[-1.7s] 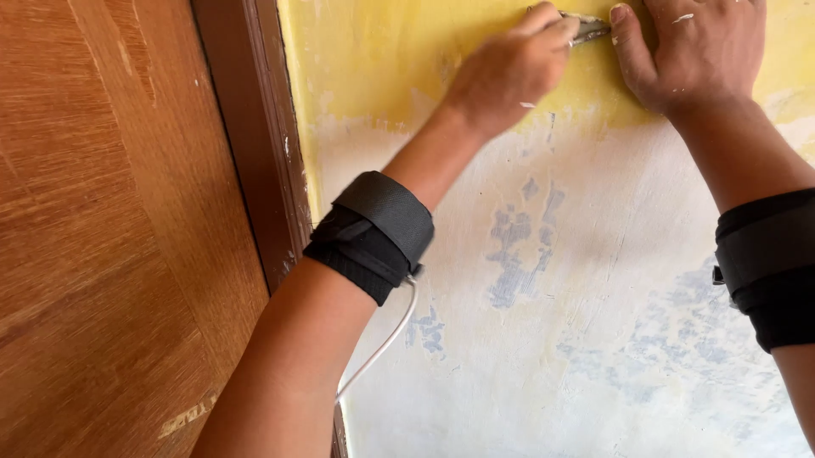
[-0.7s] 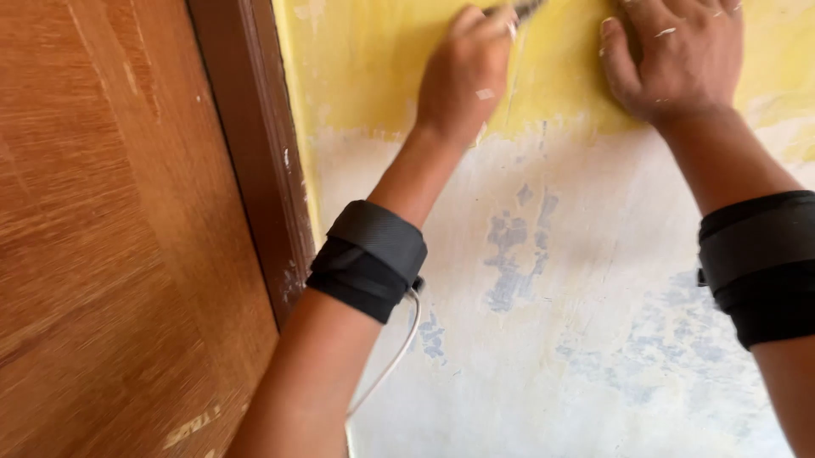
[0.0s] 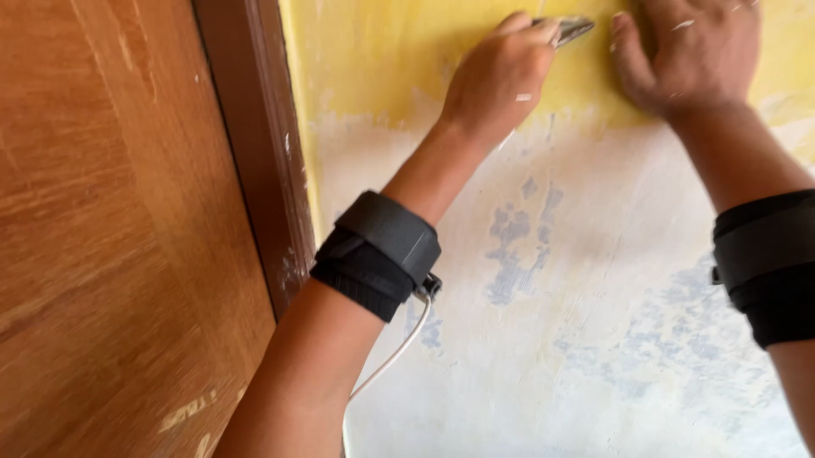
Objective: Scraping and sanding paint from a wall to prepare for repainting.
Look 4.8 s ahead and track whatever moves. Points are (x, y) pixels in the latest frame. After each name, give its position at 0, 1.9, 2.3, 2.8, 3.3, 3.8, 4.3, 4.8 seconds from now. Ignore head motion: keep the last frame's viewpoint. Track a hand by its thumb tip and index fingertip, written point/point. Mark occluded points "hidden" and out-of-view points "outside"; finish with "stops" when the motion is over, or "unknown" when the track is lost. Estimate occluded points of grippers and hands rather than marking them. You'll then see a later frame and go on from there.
folded piece of sandpaper: (569, 29) hidden (574, 20) (554, 0) (540, 12) (550, 24) (560, 30) outside
left hand: (534, 37)/(536, 36) (560, 18)/(562, 19) (556, 29)/(551, 35) (544, 43)/(542, 45) (532, 54)/(552, 42) (536, 48)/(531, 51) (526, 43)/(528, 46) (542, 8)/(531, 14)
right hand: (650, 39)/(650, 19) (739, 25)/(741, 1) (665, 27)/(671, 6) (662, 27)/outside (661, 28)/outside (652, 35)/outside (640, 32)/outside (632, 28)/(649, 16)

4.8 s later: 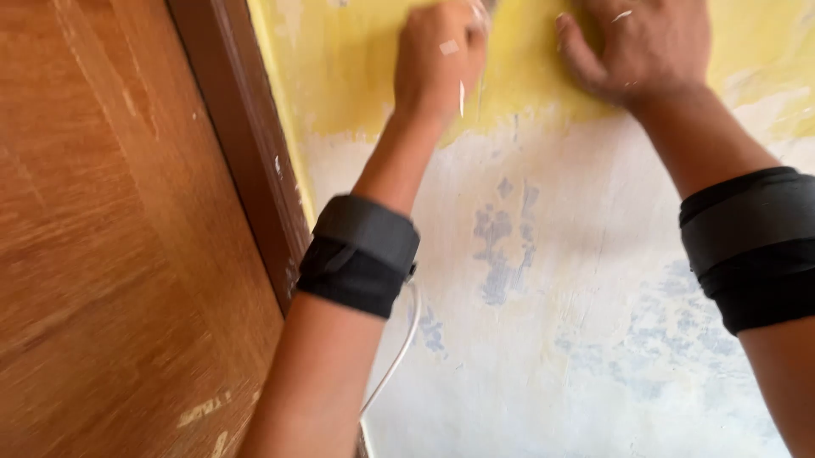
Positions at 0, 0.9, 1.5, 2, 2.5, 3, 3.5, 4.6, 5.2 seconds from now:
folded piece of sandpaper: (488, 5) (480, 134) (364, 409) outside outside outside outside outside outside
left hand: (484, 25)/(476, 31) (470, 150)/(462, 152) (367, 427)/(362, 413) unknown

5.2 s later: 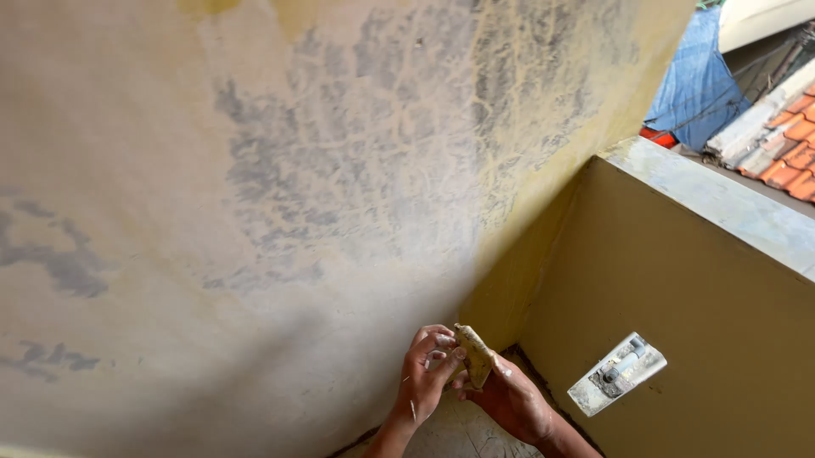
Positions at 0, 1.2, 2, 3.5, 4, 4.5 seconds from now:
folded piece of sandpaper: (472, 355) (362, 269) outside outside outside outside
left hand: (463, 350)/(460, 350) (240, 376)/(251, 375) outside outside outside outside
right hand: (496, 360)/(456, 342) (376, 286)/(357, 250) outside outside outside outside

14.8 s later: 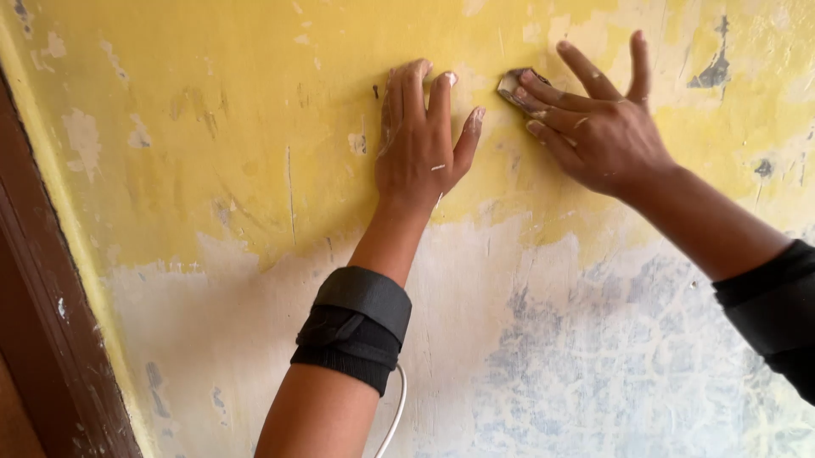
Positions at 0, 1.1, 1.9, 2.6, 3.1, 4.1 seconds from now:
folded piece of sandpaper: (520, 89) (588, 63) (633, 67) (655, 58) (653, 77) (650, 115)
left hand: (479, 112)/(448, 81) (478, 113)/(449, 84) (484, 149)/(474, 117) (475, 150)/(481, 126) (612, 105)/(596, 62) (632, 110)/(593, 81)
right hand: (530, 130)/(535, 124) (609, 102)/(606, 93) (673, 93)/(655, 104) (673, 87)/(669, 92) (702, 59)/(690, 45) (673, 141)/(657, 119)

